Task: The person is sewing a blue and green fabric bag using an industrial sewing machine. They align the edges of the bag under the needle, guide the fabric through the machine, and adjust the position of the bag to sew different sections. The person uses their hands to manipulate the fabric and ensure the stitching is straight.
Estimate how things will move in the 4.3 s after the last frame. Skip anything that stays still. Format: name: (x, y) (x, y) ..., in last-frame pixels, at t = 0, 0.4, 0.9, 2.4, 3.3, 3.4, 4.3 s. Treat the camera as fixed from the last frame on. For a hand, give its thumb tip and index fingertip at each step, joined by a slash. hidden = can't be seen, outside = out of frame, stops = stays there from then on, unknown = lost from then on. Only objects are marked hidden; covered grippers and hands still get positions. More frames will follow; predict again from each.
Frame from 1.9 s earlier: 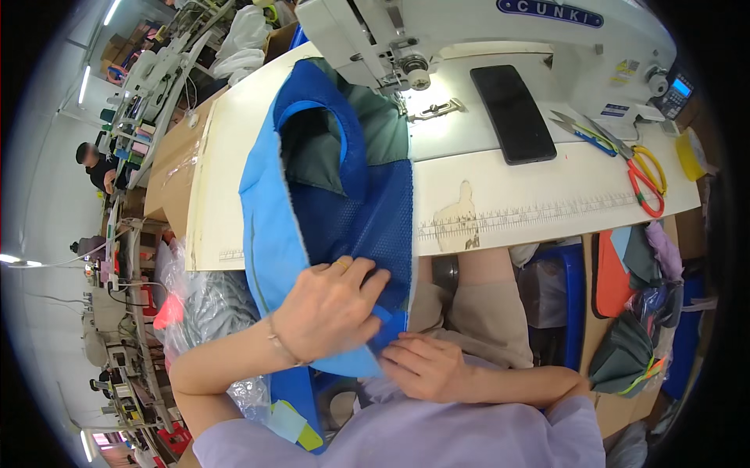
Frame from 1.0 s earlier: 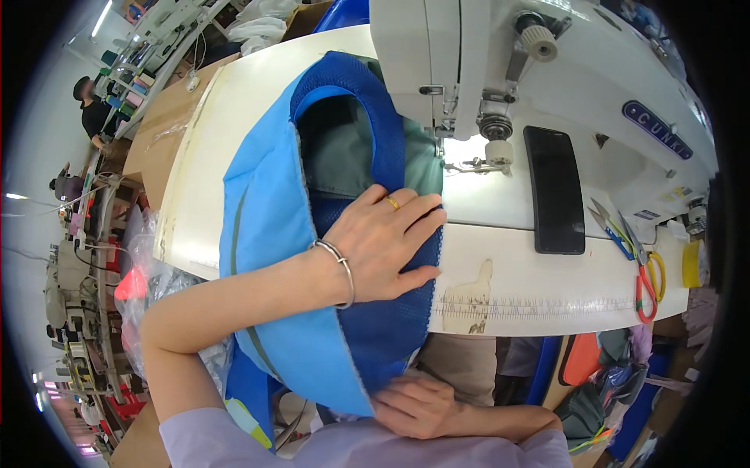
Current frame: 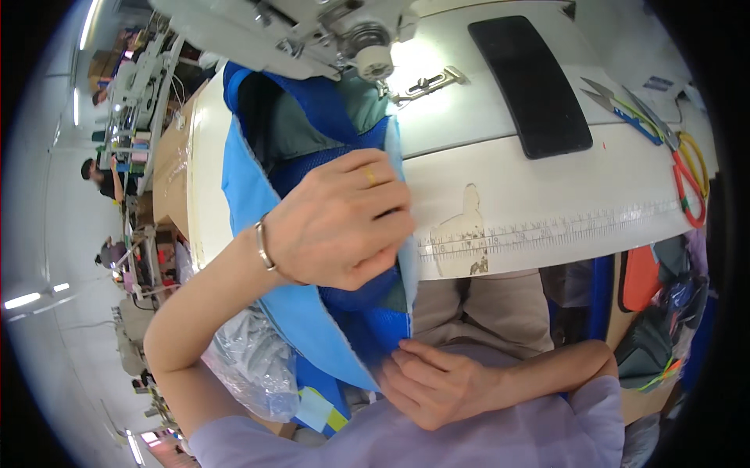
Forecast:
blue and green fabric bag: (299, 181) (305, 188) (320, 253) (310, 210) (291, 191) (288, 189) (317, 211)
left hand: (384, 237)/(394, 232) (367, 259)/(379, 248) (373, 170)/(387, 161) (398, 339)/(422, 336) (393, 189)/(391, 138) (394, 191)/(393, 137) (390, 155)/(392, 116)
right hand: (397, 391)/(395, 369) (397, 396)/(399, 379) (393, 398)/(392, 379) (425, 295)/(416, 274) (423, 299)/(407, 275) (425, 298)/(407, 277) (426, 269)/(403, 245)

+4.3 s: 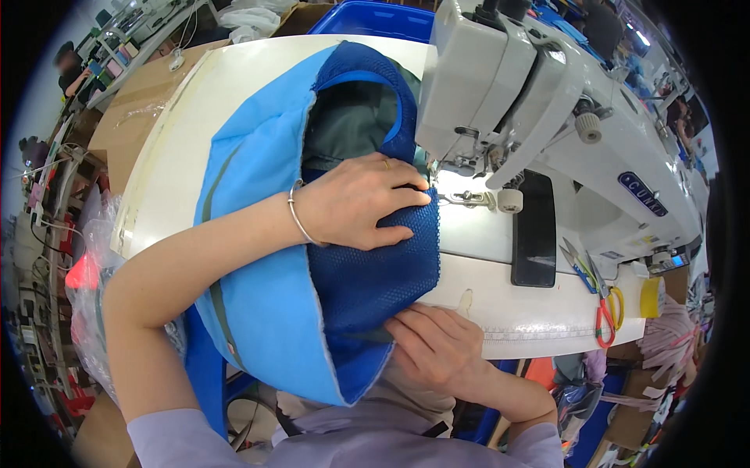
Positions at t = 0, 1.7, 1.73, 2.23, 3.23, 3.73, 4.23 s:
blue and green fabric bag: (311, 252) (323, 222) (321, 221) (316, 216) (336, 159) (353, 167) (335, 182)
left hand: (402, 232)/(422, 202) (350, 318)/(384, 296) (352, 321)/(384, 297) (362, 337)/(395, 303) (378, 272)/(418, 235) (365, 263)/(399, 232) (369, 279)/(406, 253)
right hand: (400, 341)/(393, 317) (386, 365)/(384, 339) (386, 365)/(384, 339) (389, 368)/(384, 346) (416, 314)/(410, 291) (383, 346)/(387, 327) (391, 358)/(397, 336)

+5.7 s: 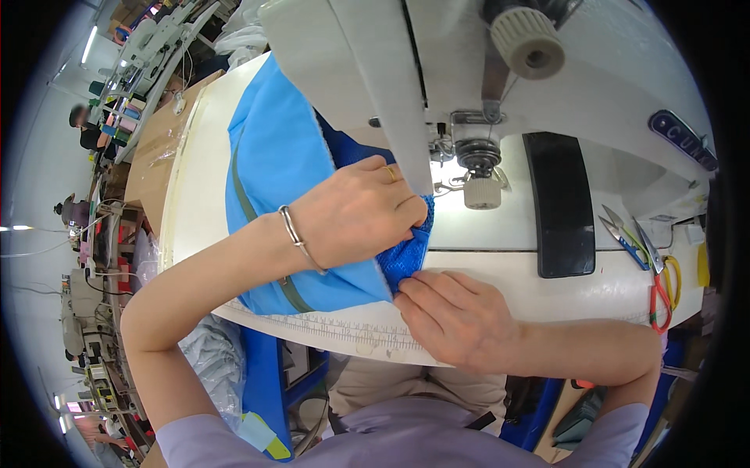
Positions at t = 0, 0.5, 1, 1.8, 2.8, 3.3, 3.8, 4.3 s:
blue and green fabric bag: (316, 152) (310, 165) (311, 162) (318, 133) (312, 128) (309, 124) (310, 131) (281, 184)
left hand: (401, 237)/(414, 219) (375, 236)/(405, 228) (373, 239)/(412, 228) (393, 197)/(414, 187) (397, 179)/(410, 172) (396, 169)/(410, 165) (402, 177)/(415, 175) (354, 247)/(364, 246)
right hand: (418, 322)/(406, 295) (415, 323)/(408, 296) (417, 324)/(409, 296) (429, 280)/(420, 252) (437, 257)/(430, 228) (433, 256)/(429, 222) (443, 249)/(435, 229) (444, 259)/(430, 246)

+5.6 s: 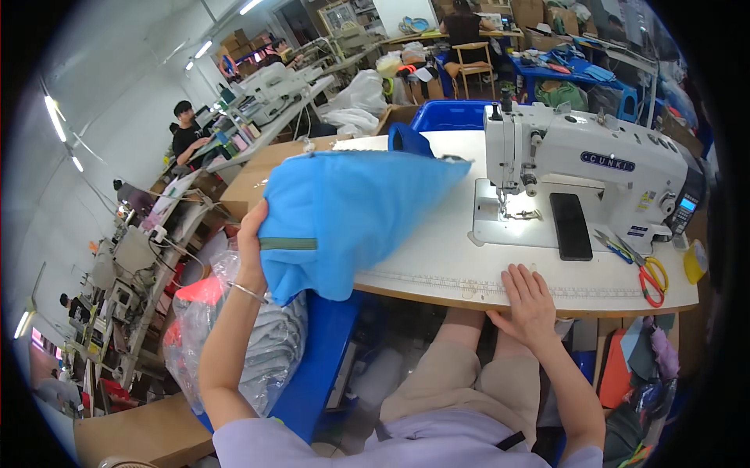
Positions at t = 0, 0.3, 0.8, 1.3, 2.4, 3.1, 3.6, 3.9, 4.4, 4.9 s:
blue and green fabric bag: (352, 213) (333, 233) (284, 251) (253, 319) (417, 289) (438, 274) (437, 267) (433, 289) (431, 290) (435, 243)
left hand: (263, 200)/(288, 195) (218, 206)/(242, 191) (152, 220)/(162, 193) (119, 290)/(114, 243) (459, 235)/(476, 224) (481, 220)/(484, 204) (486, 212)/(483, 201) (492, 256)/(490, 246) (488, 263)/(475, 259) (485, 268)/(485, 261)
right hand: (494, 312)/(507, 273) (496, 311)/(508, 272) (495, 308)/(507, 271) (354, 392)/(373, 330) (423, 325)/(415, 320) (446, 352)/(439, 349) (437, 344)/(431, 345) (435, 347)/(435, 352) (433, 369)/(447, 372) (514, 293)/(510, 272)

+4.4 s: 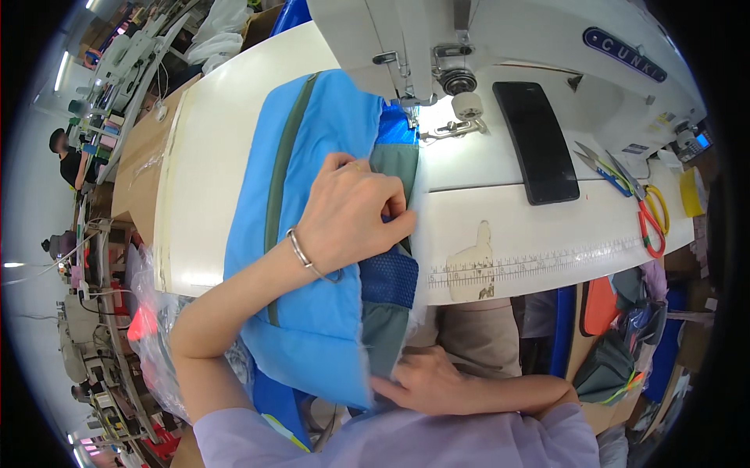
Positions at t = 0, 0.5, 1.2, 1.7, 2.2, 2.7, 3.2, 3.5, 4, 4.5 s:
blue and green fabric bag: (328, 287) (310, 215) (329, 257) (329, 187) (326, 218) (324, 220) (322, 223) (327, 217) (321, 232) (337, 190)
left hand: (407, 219)/(383, 219) (402, 231)/(399, 224) (381, 209)/(390, 207) (381, 246)/(395, 242) (375, 212)/(398, 169) (386, 211)/(405, 173) (400, 223)/(410, 173) (395, 212)/(405, 176) (354, 187)/(374, 175) (346, 184)/(354, 156)
right hand: (367, 384)/(388, 375) (457, 264)/(445, 236) (428, 277)/(409, 247) (438, 198)/(420, 179) (431, 199)/(427, 179) (428, 246)/(417, 233) (440, 291)/(422, 275) (436, 252)/(421, 237) (392, 229)/(390, 220) (367, 232)/(370, 214)

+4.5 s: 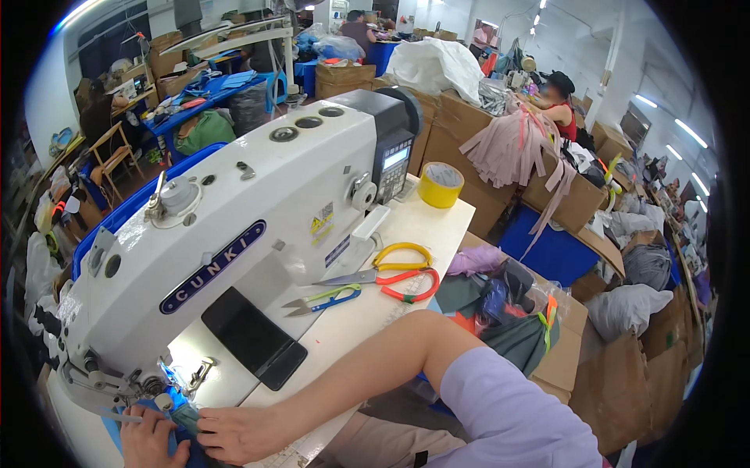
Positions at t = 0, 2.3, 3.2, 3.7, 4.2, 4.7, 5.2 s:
blue and green fabric bag: (182, 447) (194, 454) (205, 466) stops
left hand: (182, 442)/(171, 421) (184, 442)/(180, 430) (193, 449)/(193, 438) (200, 448)/(193, 442) (206, 452)/(200, 448) (209, 447)/(197, 442) (207, 455)/(200, 440)

